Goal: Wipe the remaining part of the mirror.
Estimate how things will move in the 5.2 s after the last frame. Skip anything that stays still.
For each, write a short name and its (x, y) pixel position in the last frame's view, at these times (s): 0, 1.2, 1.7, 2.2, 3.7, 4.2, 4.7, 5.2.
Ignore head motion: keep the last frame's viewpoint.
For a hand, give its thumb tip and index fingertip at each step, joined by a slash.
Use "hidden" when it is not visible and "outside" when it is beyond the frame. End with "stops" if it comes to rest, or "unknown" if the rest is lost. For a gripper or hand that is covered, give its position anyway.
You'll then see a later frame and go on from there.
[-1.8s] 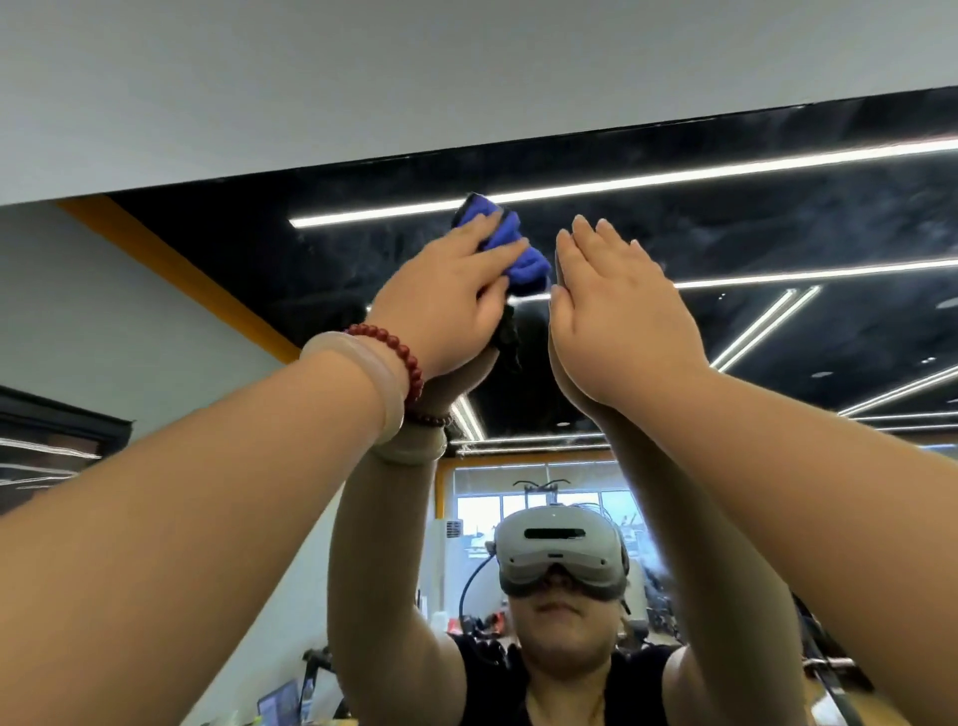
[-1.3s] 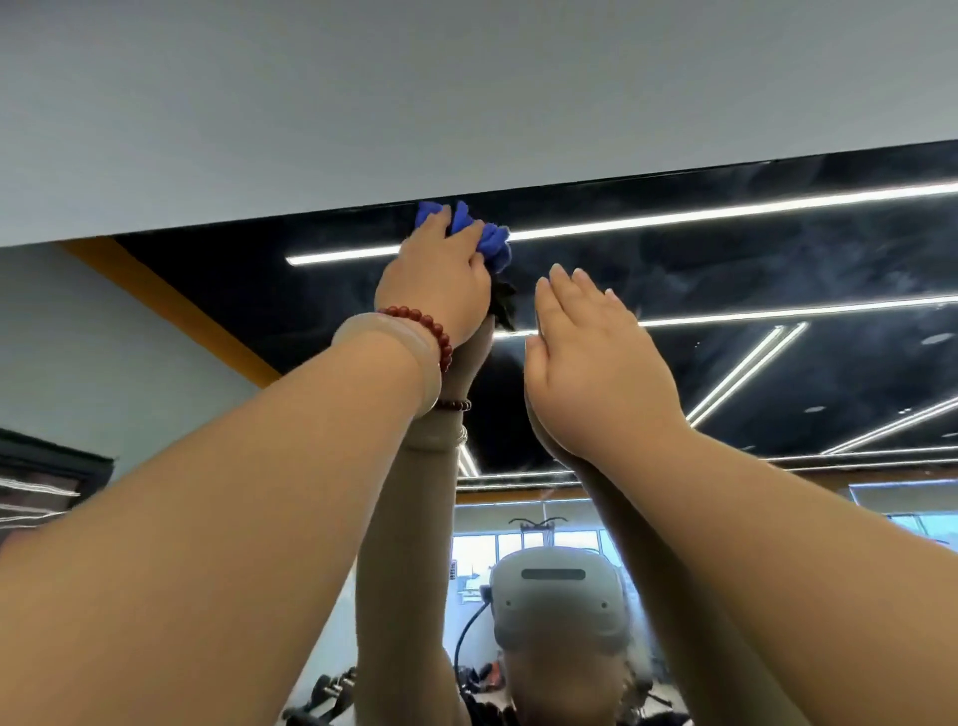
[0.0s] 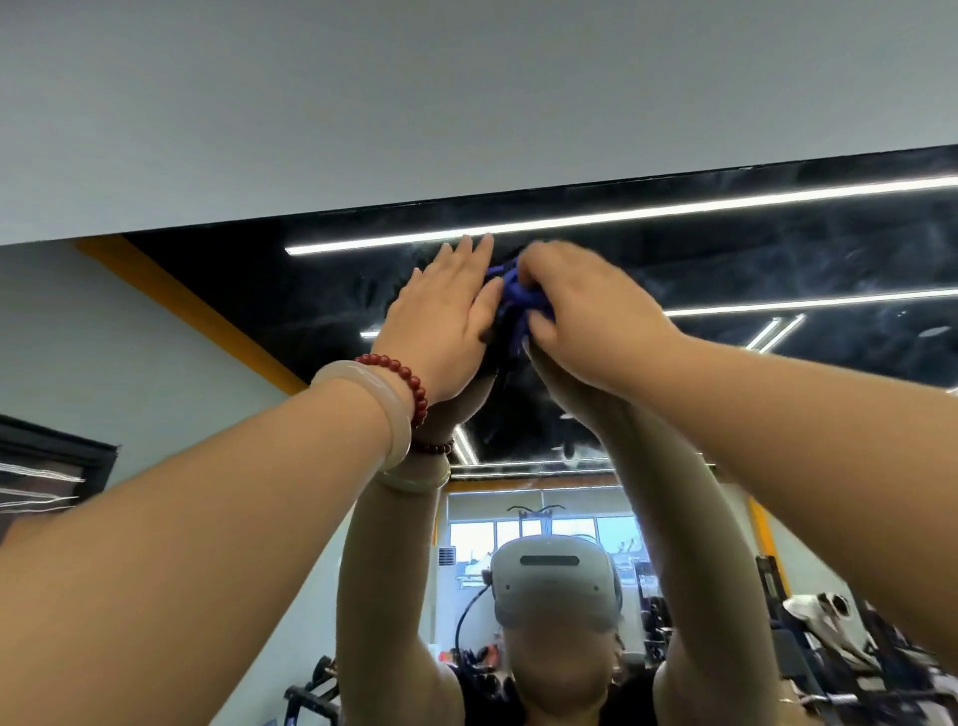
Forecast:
blue and black cleaning cloth: (519, 296) (570, 253) (651, 219) (632, 256) (732, 366) (744, 376) (766, 353) (692, 388)
left hand: (495, 280)/(489, 231) (487, 283)/(480, 233) (486, 284)/(478, 236) (482, 295)/(485, 262) (561, 372)/(543, 308) stops
right hand: (533, 312)/(522, 288) (515, 252)/(500, 208) (588, 210)/(590, 168) (564, 260)/(564, 207) (658, 394)/(637, 325) (665, 400)/(653, 328) (688, 350)/(689, 292) (620, 421)/(608, 347)

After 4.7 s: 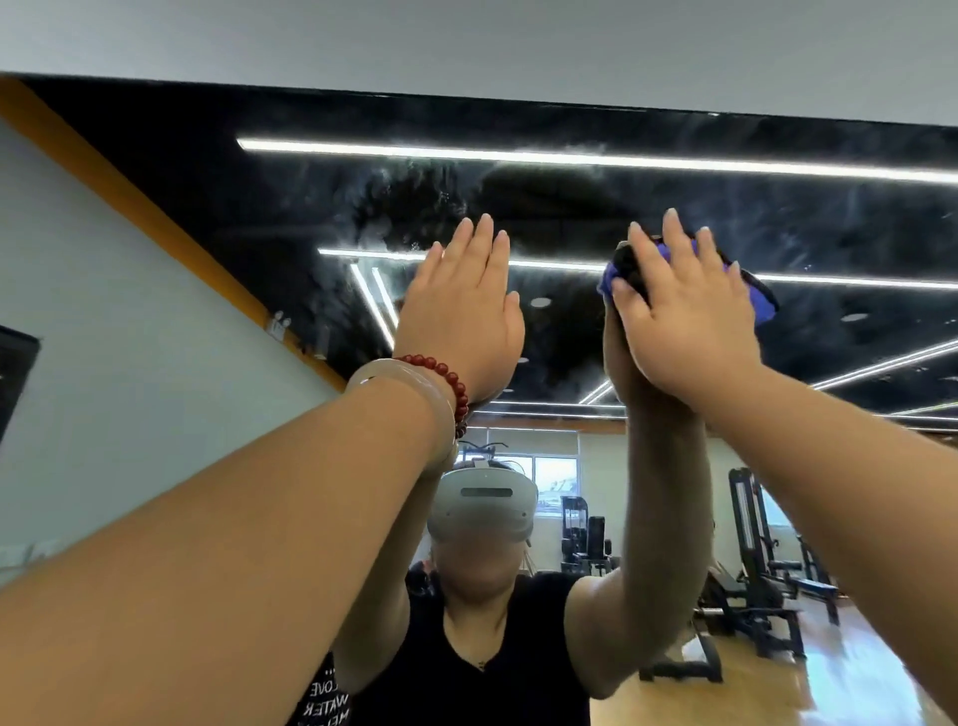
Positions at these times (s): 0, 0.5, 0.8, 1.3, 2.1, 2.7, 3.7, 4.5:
blue and black cleaning cloth: (689, 287) (620, 308) (670, 297) (695, 298) (761, 252) (692, 267) (680, 232) (632, 156)
left hand: (507, 283)/(497, 220) (511, 286)/(497, 222) (514, 289)/(497, 227) (563, 283)/(553, 216) (614, 284)/(609, 226) (587, 237)/(573, 183) (592, 203)/(583, 145) (579, 188)/(559, 129)
right hand: (625, 277)/(636, 226) (555, 331)/(555, 265) (595, 307)/(607, 245) (633, 325)/(618, 258) (692, 256)/(693, 202) (634, 285)/(620, 220) (628, 248)/(607, 188) (579, 160)/(569, 105)

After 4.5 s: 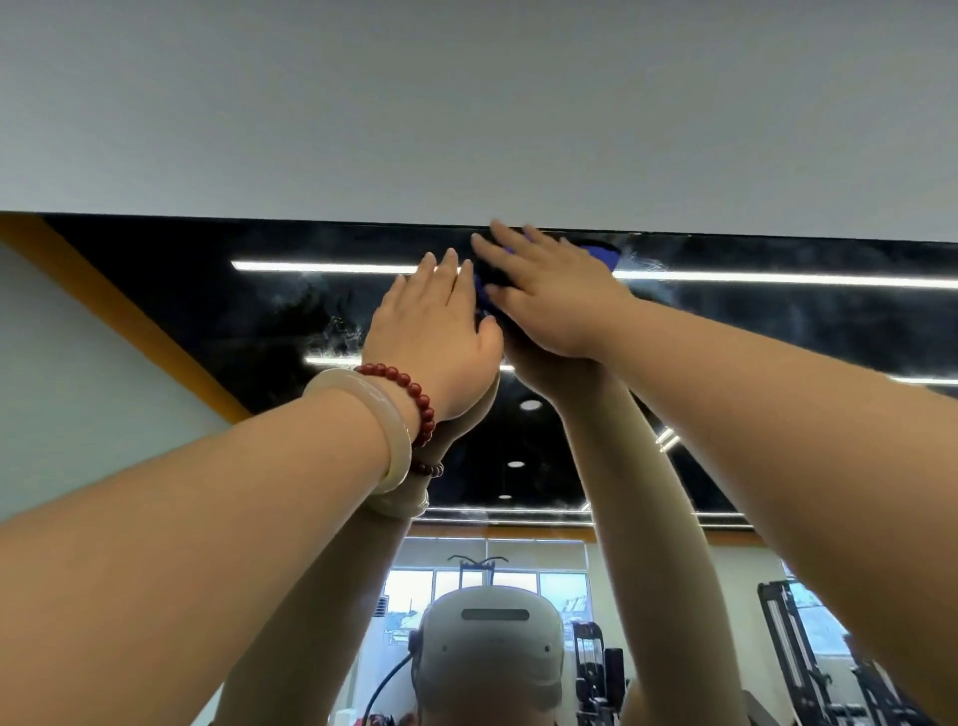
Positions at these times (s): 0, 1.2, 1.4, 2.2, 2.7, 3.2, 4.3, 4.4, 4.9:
blue and black cleaning cloth: (548, 272) (620, 279) (669, 277) (677, 280) (722, 266) (758, 288) (788, 356) (798, 355) (802, 390)
left hand: (486, 307)/(465, 247) (504, 300)/(487, 245) (559, 295)/(542, 242) (592, 309)/(574, 256) (594, 313)/(578, 259) (650, 337)/(625, 278) (661, 394)/(633, 324) stops
right hand: (488, 278)/(477, 225) (557, 286)/(544, 235) (607, 274)/(600, 226) (616, 288)/(599, 239) (658, 268)/(645, 224) (690, 282)/(689, 235) (716, 364)/(694, 304) (729, 350)/(720, 294) (721, 402)/(708, 329)

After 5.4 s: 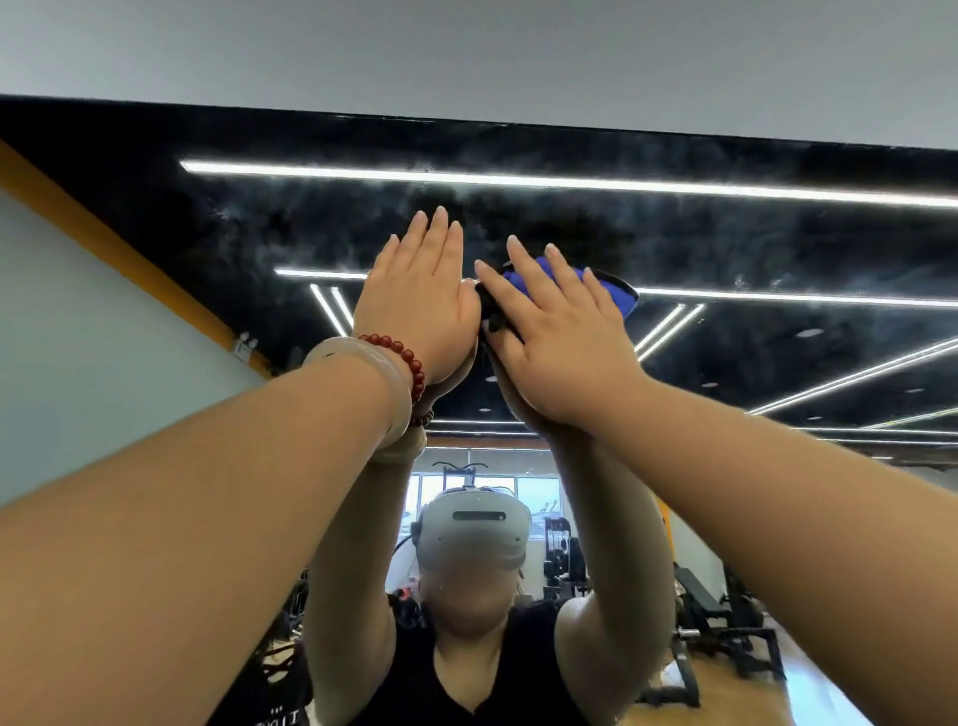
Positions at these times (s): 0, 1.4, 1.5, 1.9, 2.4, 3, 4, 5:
blue and black cleaning cloth: (557, 296) (586, 353) (545, 381) (596, 384) (661, 418) (718, 415) (767, 288) (731, 298)
left hand: (463, 269)/(451, 212) (452, 354)/(445, 281) (450, 360)/(447, 283) (467, 381)/(474, 305) (570, 387)/(566, 314) (583, 402)/(573, 326) (619, 321)/(608, 257) (631, 319)/(614, 255)
right hand: (490, 321)/(478, 254) (521, 357)/(533, 290) (477, 416)/(475, 338) (531, 397)/(540, 329) (593, 465)/(575, 381) (655, 442)/(641, 372) (704, 293)/(696, 242) (666, 306)/(659, 251)

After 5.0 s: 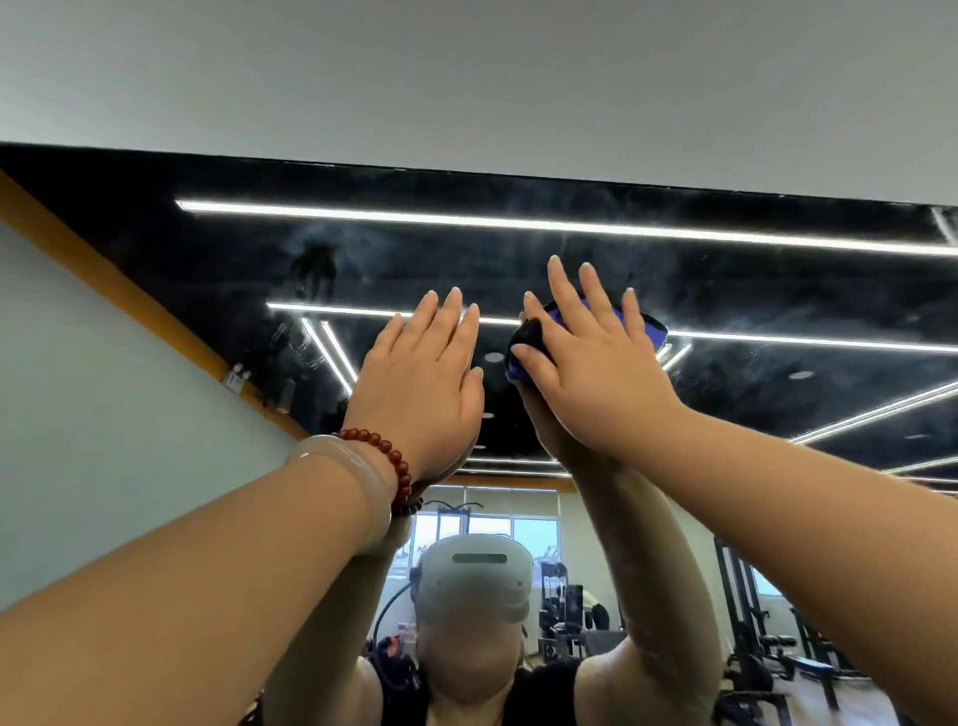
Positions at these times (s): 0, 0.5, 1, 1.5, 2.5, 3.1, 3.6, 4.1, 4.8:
blue and black cleaning cloth: (587, 337) (590, 304) (582, 284) (545, 300) (581, 271) (569, 246) (558, 232) (534, 227) (601, 213)
left hand: (477, 356)/(472, 293) (475, 356)/(472, 292) (477, 361)/(474, 293) (478, 361)/(474, 293) (465, 284)/(452, 225) (461, 280)/(447, 235) (471, 243)/(457, 192) (477, 232)/(464, 193) (474, 238)/(465, 193)
right hand: (517, 343)/(523, 289) (524, 304)/(541, 248) (524, 280)/(539, 233) (506, 296)/(501, 258) (536, 265)/(534, 224) (523, 229)/(535, 202) (517, 214)/(521, 198) (485, 221)/(478, 187) (559, 191)/(566, 185)

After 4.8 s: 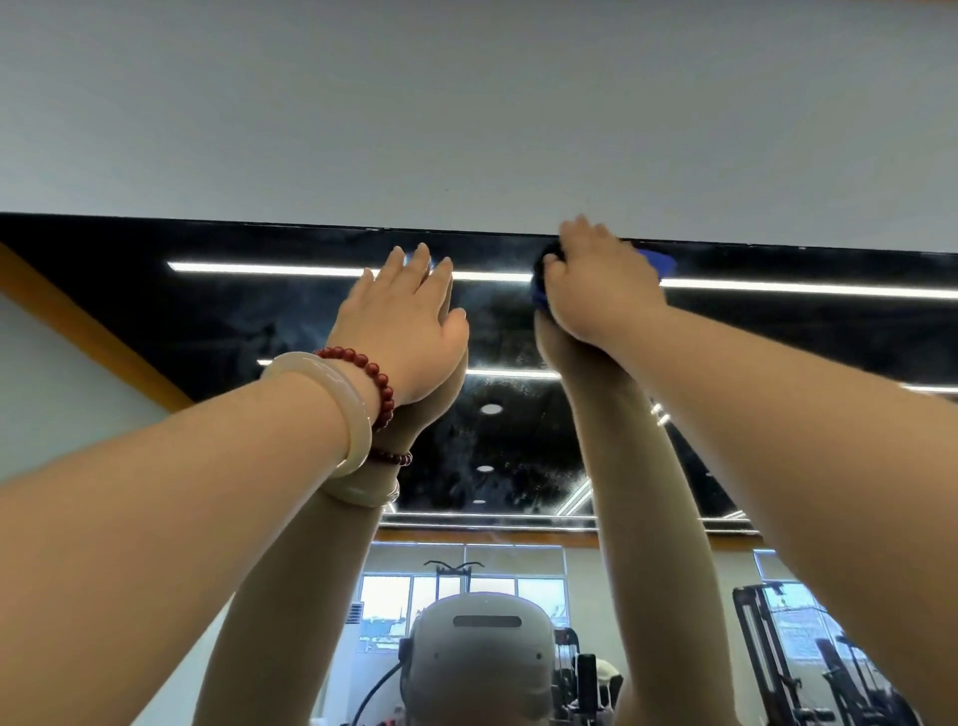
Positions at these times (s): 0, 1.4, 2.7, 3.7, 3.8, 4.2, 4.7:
blue and black cleaning cloth: (603, 271) (755, 372) (723, 392) (739, 606) (829, 588) (878, 718) outside
left hand: (456, 303)/(446, 252) (589, 381)/(552, 310) (586, 428)/(562, 349) (598, 578)/(576, 463) (605, 607)/(584, 480) (611, 700)/(588, 544) outside/(641, 633)
right hand: (553, 248)/(561, 240) (689, 359)/(685, 311) (661, 377)/(676, 317) (675, 633)/(656, 522) (763, 573)/(759, 487) (800, 701)/(807, 586) outside/(863, 697)

